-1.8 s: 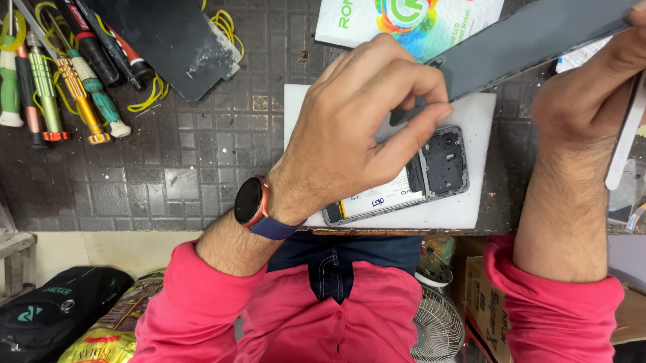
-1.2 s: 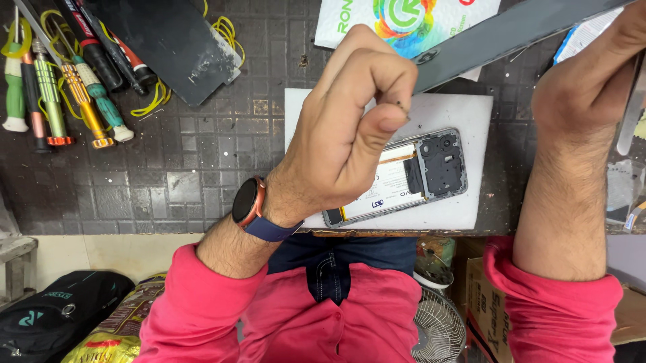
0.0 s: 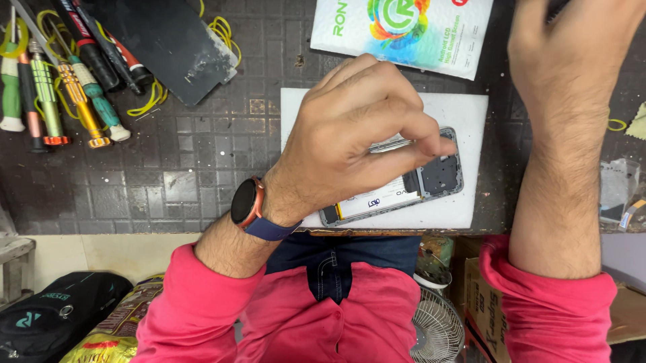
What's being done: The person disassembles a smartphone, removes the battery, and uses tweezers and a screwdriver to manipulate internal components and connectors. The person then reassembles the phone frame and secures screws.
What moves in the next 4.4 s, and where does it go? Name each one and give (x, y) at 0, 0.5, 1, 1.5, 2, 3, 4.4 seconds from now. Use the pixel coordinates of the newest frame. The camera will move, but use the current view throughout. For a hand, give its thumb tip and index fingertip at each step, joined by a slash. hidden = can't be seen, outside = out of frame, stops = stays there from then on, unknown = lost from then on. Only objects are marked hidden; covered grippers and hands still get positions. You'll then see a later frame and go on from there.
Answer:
metal tweezers: (556, 133) (513, 201) (333, 258) (330, 281) (528, 225) outside hidden
left hand: (445, 156)/(429, 139) (424, 157)/(417, 156) (433, 164)/(420, 159) (428, 173)/(425, 162) (437, 177)/(430, 180) (441, 201)/(440, 201) unknown
right hand: (551, 15)/(560, 7) (519, 102)/(511, 80) (300, 246)/(298, 188) (309, 236)/(296, 210) (502, 188)/(523, 144) outside (526, 10)/(520, 16)

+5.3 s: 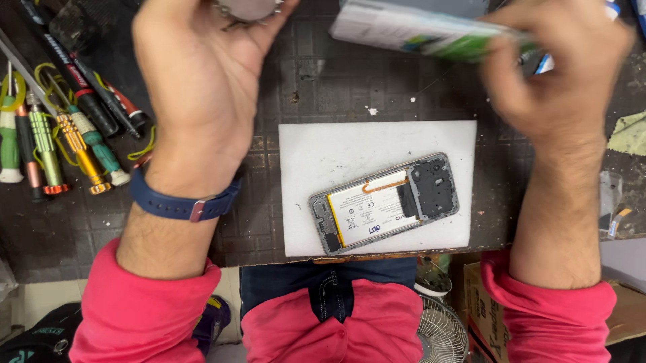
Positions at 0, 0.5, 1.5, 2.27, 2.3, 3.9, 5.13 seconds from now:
white RONYEE screen packet: (434, 32) (461, 29) (541, 19) stops
round speaker magnet with screws: (248, 6) (288, 45) (373, 77) (393, 95) (392, 95) hidden hidden
small metal bracket: hidden hidden hidden hidden hidden (459, 67) (432, 92)
left hand: outside outside/(312, 4) (359, 61)/(394, 59) (393, 98)/(401, 79) (393, 98)/(401, 79) (284, 15)/(268, 34) (370, 62)/(353, 43)
right hand: (504, 48)/(503, 36) (627, 32)/(620, 32) (446, 79)/(452, 72) (420, 99)/(440, 68) (419, 100)/(440, 70) (470, 72)/(490, 67) (437, 85)/(458, 88)

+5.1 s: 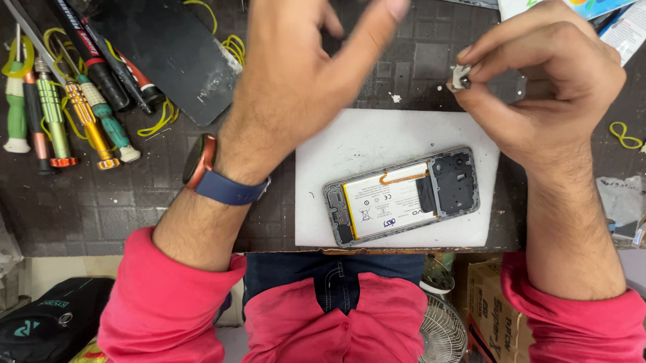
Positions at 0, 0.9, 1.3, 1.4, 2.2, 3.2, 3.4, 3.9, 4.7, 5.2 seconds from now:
small metal bracket: (460, 78) (461, 74) (454, 65) (447, 71) (425, 97) hidden hidden hidden (435, 86) (442, 85)
left hand: (399, 38)/(380, 16) (446, 86)/(440, 85) (443, 88)/(436, 77) (447, 90)/(435, 80) (424, 106)/(404, 100) (413, 75)/(394, 74) (407, 75)/(391, 75) (413, 77)/(395, 78) (425, 95)/(440, 68) (419, 91)/(429, 55)
right hand: (466, 71)/(491, 75) (481, 82)/(509, 50) (461, 82)/(479, 64) (456, 80)/(473, 68) (441, 88)/(446, 81) (445, 81)/(439, 75) (460, 76)/(444, 70) (489, 72)/(462, 68) (465, 93)/(463, 78) (452, 99)/(463, 76)

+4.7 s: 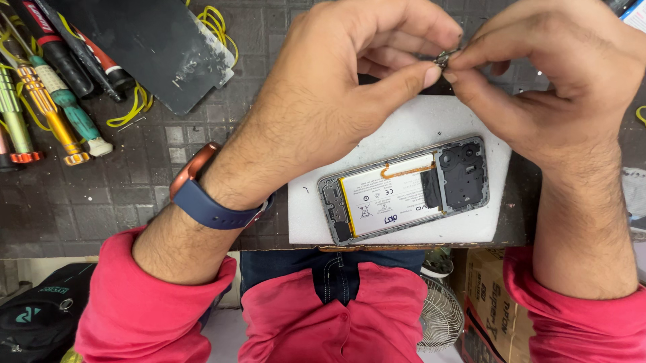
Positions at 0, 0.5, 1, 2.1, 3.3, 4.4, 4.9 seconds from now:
small metal bracket: (444, 58) (452, 57) (447, 65) (432, 69) (428, 87) (454, 50) (452, 66)
left hand: (432, 70)/(452, 36) (424, 64)/(438, 19) (434, 59)/(453, 39) (419, 63)/(441, 47) (420, 89)/(434, 69) (400, 66)/(392, 28) (435, 74)/(433, 69)
right hand: (478, 66)/(477, 48) (462, 74)/(478, 46) (444, 85)/(478, 49) (451, 83)/(460, 64) (435, 92)/(459, 82) (460, 95)/(492, 71) (458, 99)/(492, 70)

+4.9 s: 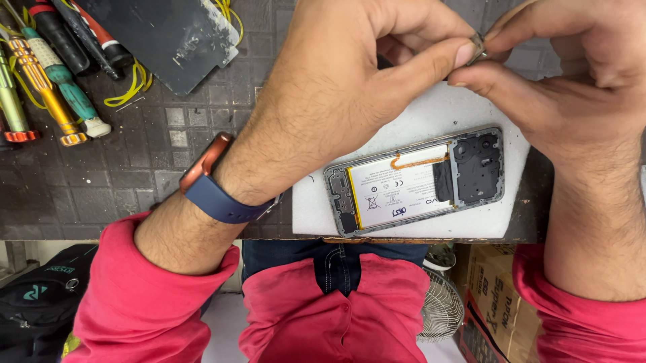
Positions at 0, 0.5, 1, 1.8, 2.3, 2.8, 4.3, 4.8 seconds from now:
small metal bracket: (475, 47) (468, 55) (462, 51) (481, 32) (489, 24) (481, 33) (472, 59) hidden
left hand: (459, 54)/(456, 49) (454, 62)/(457, 55) (453, 69)/(442, 61) (413, 57)/(409, 49) (397, 16)/(385, 25) (426, 30)/(396, 34) (474, 61)/(459, 44) (439, 28)/(429, 17)
right hand: (477, 85)/(517, 53) (466, 81)/(512, 49) (474, 73)/(503, 43) (489, 56)/(512, 31) (489, 57)/(512, 34) (487, 58)/(508, 38) (470, 60)/(485, 58) (552, 15)/(553, 31)

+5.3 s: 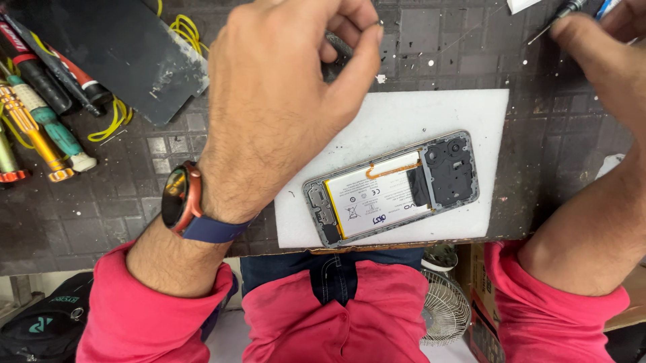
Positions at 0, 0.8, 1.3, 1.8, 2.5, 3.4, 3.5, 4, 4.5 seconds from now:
dark grey precision screwdriver: (569, 8) (569, 8) (563, 6) (610, 17) (576, 167) (555, 162) (552, 160) (572, 121) (568, 98)
left hand: (373, 32)/(363, 23) outside unknown
right hand: (580, 37)/(591, 50) (580, 66)/(591, 66) (586, 27)/(604, 22) (545, 32)/(563, 6) (606, 206)/(545, 133) (549, 202)/(484, 153) (565, 197)/(488, 145) (586, 168)/(510, 121) (585, 136)/(508, 116)

